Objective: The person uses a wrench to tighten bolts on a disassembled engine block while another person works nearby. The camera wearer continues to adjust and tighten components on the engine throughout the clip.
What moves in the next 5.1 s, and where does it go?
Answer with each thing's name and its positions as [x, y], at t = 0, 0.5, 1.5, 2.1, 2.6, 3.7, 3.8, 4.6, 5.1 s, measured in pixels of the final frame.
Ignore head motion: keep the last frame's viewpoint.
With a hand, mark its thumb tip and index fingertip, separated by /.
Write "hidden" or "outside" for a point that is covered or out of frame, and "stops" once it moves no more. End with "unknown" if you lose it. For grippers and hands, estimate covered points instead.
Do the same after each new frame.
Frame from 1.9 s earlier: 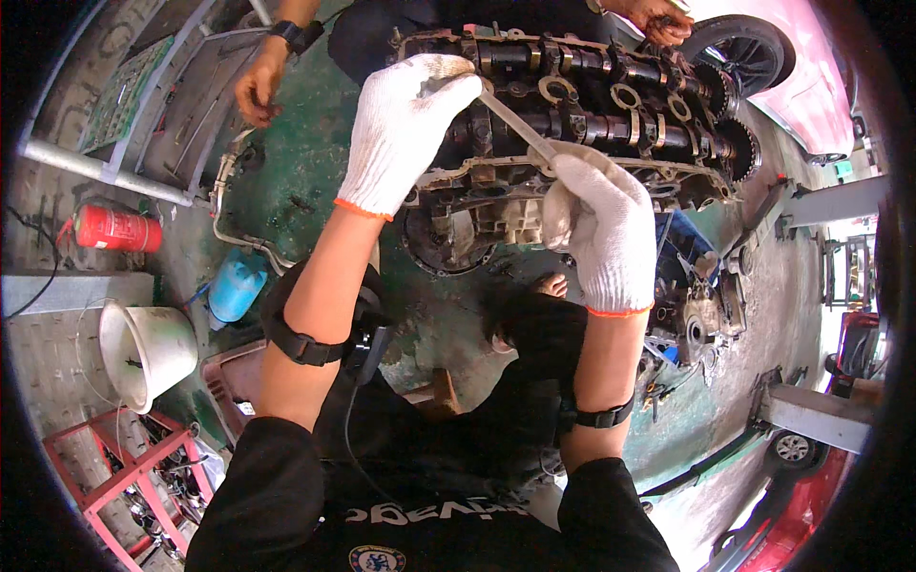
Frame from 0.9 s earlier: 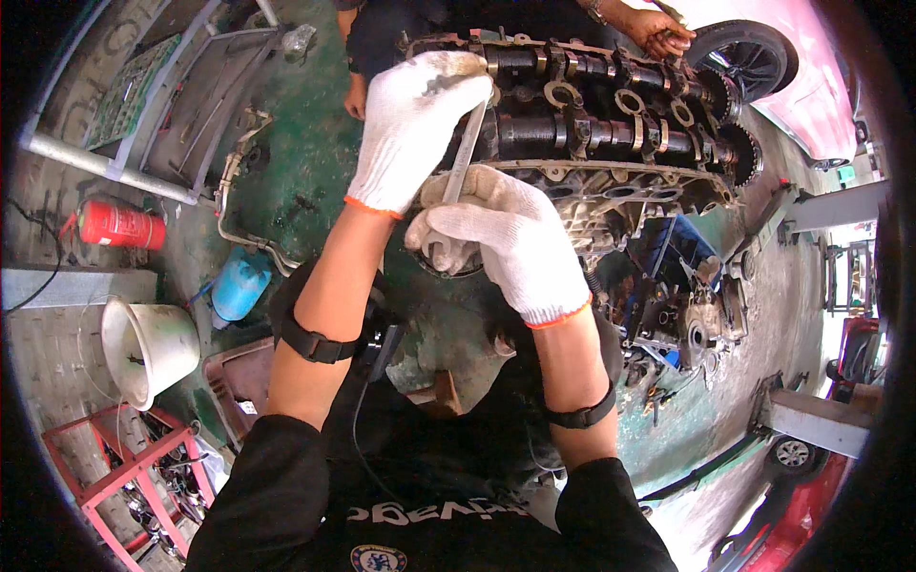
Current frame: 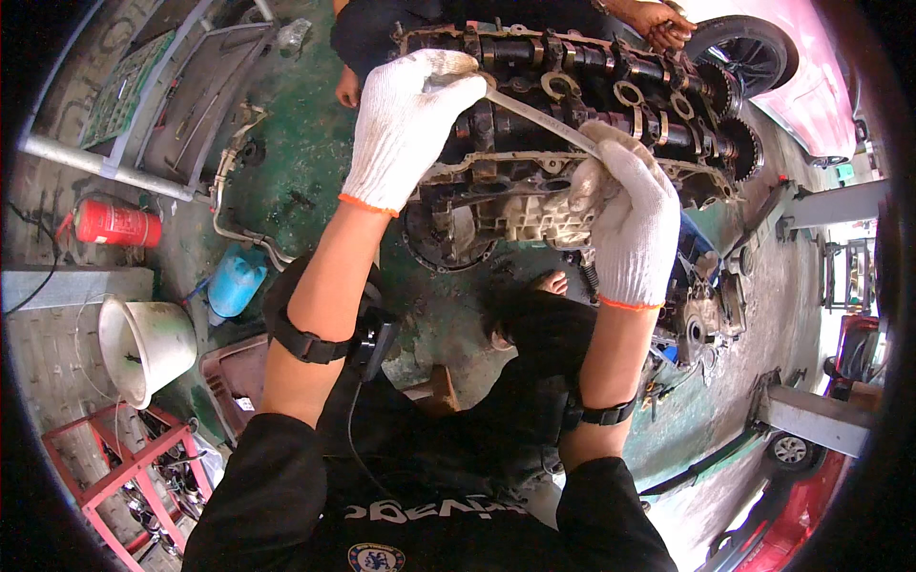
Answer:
silver combination wrench: [545, 123] [451, 154] [535, 135] [470, 144] [542, 126] [497, 141] [502, 141] [545, 135] [473, 156]
left hand: [478, 83]/[468, 70] [481, 81]/[471, 68] [481, 86]/[466, 67] [460, 70]/[450, 52] [481, 86]/[467, 70] [466, 75]/[462, 58] [465, 81]/[457, 65] [486, 78]/[476, 72] [494, 80]/[482, 71]
right hand: [610, 144]/[580, 129] [418, 201]/[403, 209] [593, 160]/[566, 155] [464, 210]/[447, 203] [607, 146]/[579, 131] [499, 195]/[479, 190] [518, 185]/[495, 175] [604, 167]/[577, 163] [455, 215]/[432, 207]

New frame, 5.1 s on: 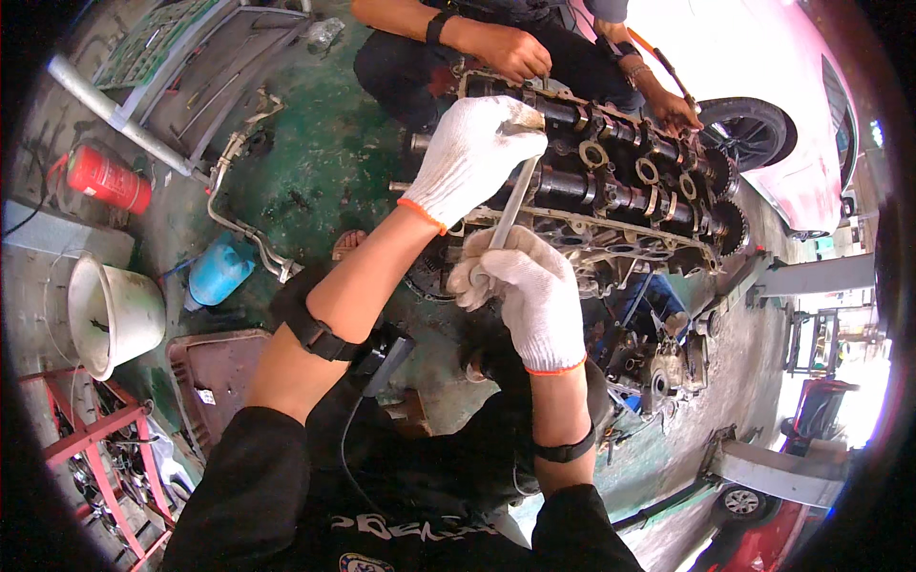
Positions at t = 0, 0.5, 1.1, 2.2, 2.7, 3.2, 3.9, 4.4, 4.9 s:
silver combination wrench: [514, 204] [517, 205] [592, 183] [582, 175] [548, 224] [552, 231] [559, 243] [565, 189] [581, 186]
left hand: [543, 138]/[530, 126] [541, 136]/[533, 124] [527, 134]/[520, 114] [505, 116]/[503, 97] [525, 132]/[518, 113] [541, 133]/[534, 107] [569, 185]/[554, 191] [533, 131]/[514, 129] [540, 134]/[519, 136]
right hand: [494, 256]/[469, 244] [507, 254]/[483, 231] [620, 223]/[595, 209] [627, 199]/[632, 186] [562, 217]/[585, 209] [564, 215]/[575, 202] [542, 232]/[552, 190] [607, 220]/[592, 198] [639, 217]/[619, 199]

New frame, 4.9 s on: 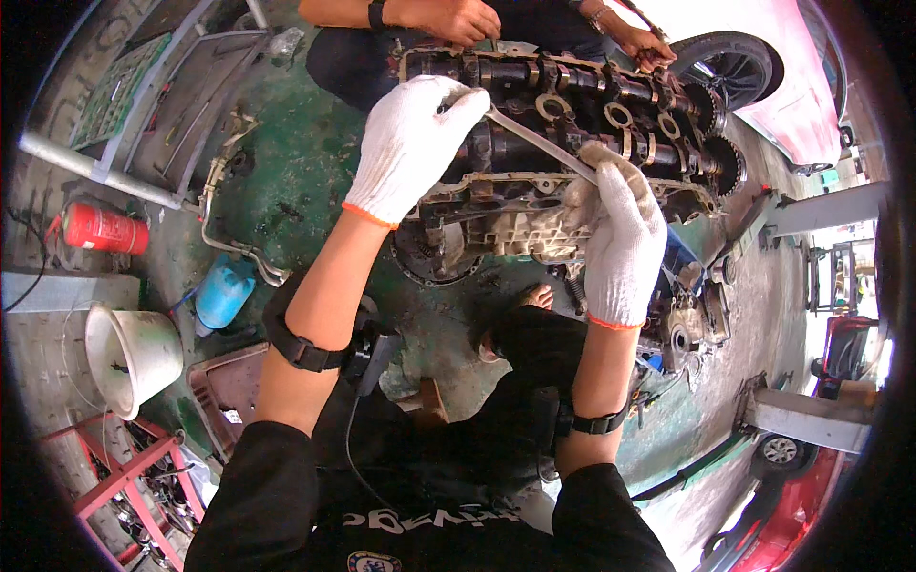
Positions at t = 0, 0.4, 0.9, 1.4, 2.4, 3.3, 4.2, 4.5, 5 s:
silver combination wrench: [541, 143] [544, 145] [518, 162] [454, 181] [534, 154] [478, 182] [534, 150] [540, 145] [488, 179]
left hand: [485, 97]/[469, 105] [476, 99]/[465, 103] [482, 104]/[467, 109] [481, 84]/[474, 86] [488, 100]/[473, 103] [490, 98]/[478, 101] [478, 98]/[467, 99] stops
right hand: [610, 165]/[587, 149] [620, 169]/[597, 153] [535, 197]/[513, 217] [411, 261]/[398, 268] [592, 169]/[566, 163] [445, 241]/[436, 264] [590, 170]/[560, 173] [614, 168]/[589, 161] [477, 241]/[466, 263]

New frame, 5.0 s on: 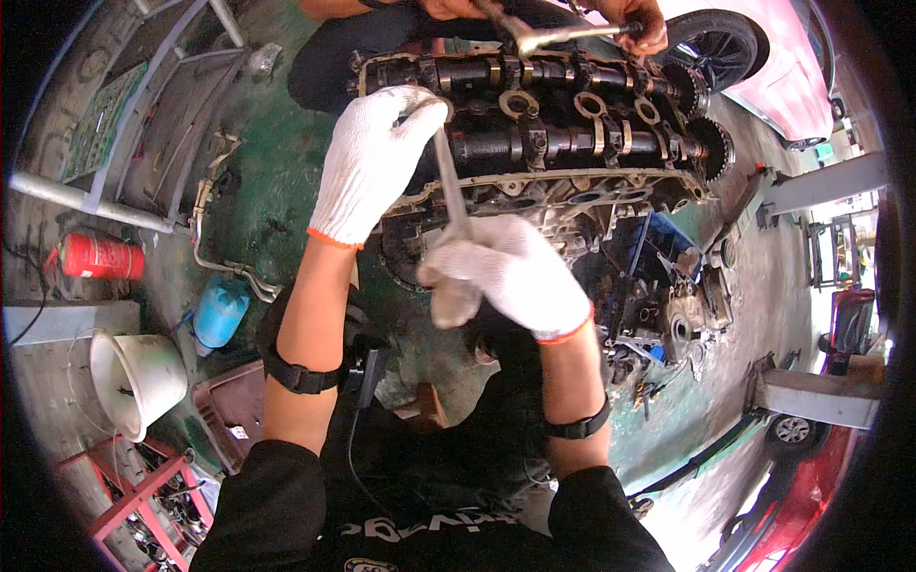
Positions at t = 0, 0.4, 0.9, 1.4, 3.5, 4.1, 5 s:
silver combination wrench: [451, 186] [445, 172] [493, 165] [450, 183] [408, 199] [432, 198] [419, 177]
left hand: [440, 106]/[432, 109] [430, 89]/[426, 91] [439, 104]/[420, 106] [439, 108]/[427, 104] [444, 108]/[436, 113] [443, 107]/[432, 115] [416, 93]/[417, 97]
right hand: [442, 252]/[434, 275] [431, 247]/[415, 253] [541, 175]/[515, 166] [433, 242]/[418, 244] [323, 321]/[336, 342] [402, 285]/[415, 306] [407, 223]/[385, 225]

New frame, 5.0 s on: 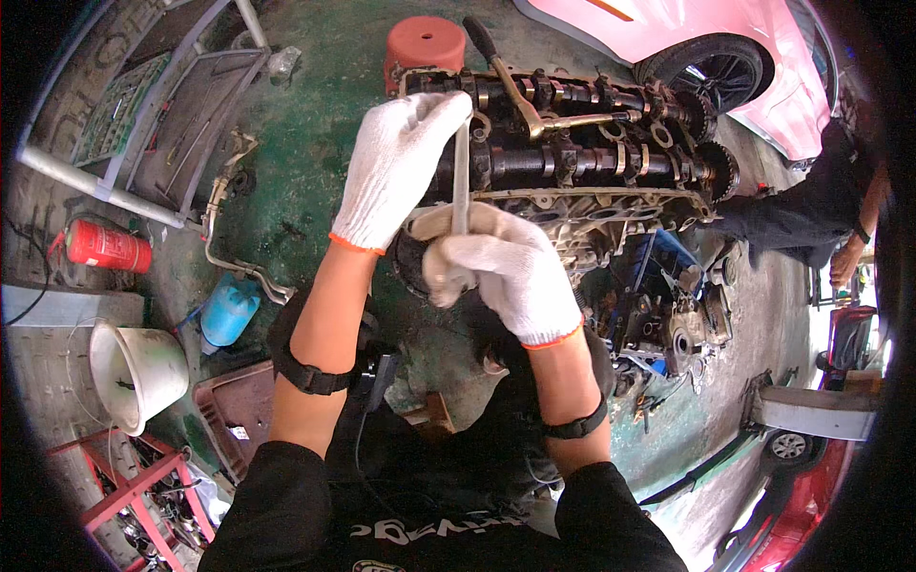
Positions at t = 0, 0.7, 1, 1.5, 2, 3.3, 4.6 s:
silver combination wrench: [461, 186] [534, 162] [545, 154] [473, 209] [458, 186] [533, 167] hidden
left hand: [461, 107]/[457, 110] [475, 126]/[458, 127] [475, 125]/[462, 134] [475, 128]/[461, 130] [461, 113]/[458, 116] [479, 122]/[463, 125] unknown
right hand: [454, 227]/[426, 230] [604, 184]/[570, 167] [637, 177]/[609, 156] [489, 240]/[458, 246] [441, 224]/[420, 229] [600, 186]/[567, 175] [364, 227]/[369, 204]

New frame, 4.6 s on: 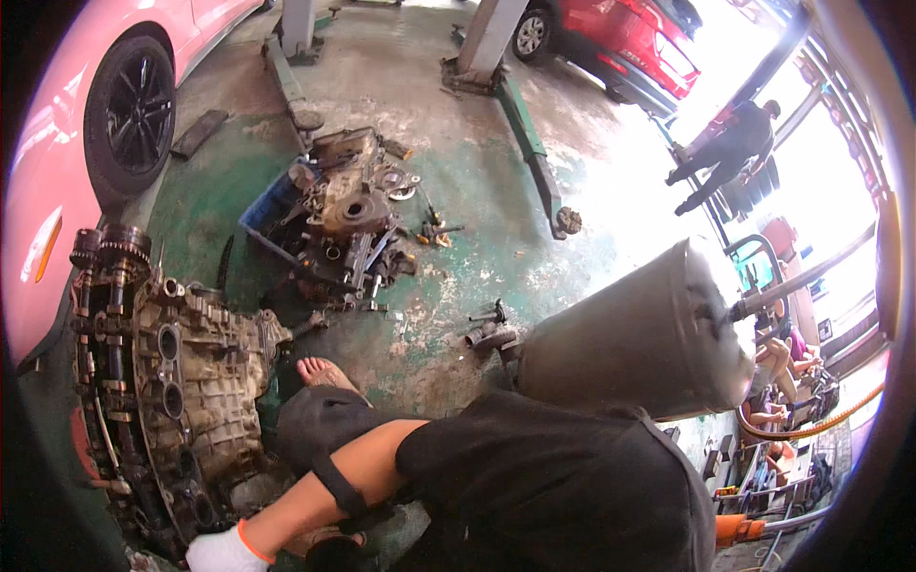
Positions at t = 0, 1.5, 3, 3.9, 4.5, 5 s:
silver combination wrench: hidden [151, 495] [156, 500] [186, 529] [172, 530] [154, 499]
right hand: outside [141, 469]/[143, 473] [152, 483]/[149, 486] [214, 564]/[220, 563] [207, 556]/[212, 552] [150, 482]/[152, 483]

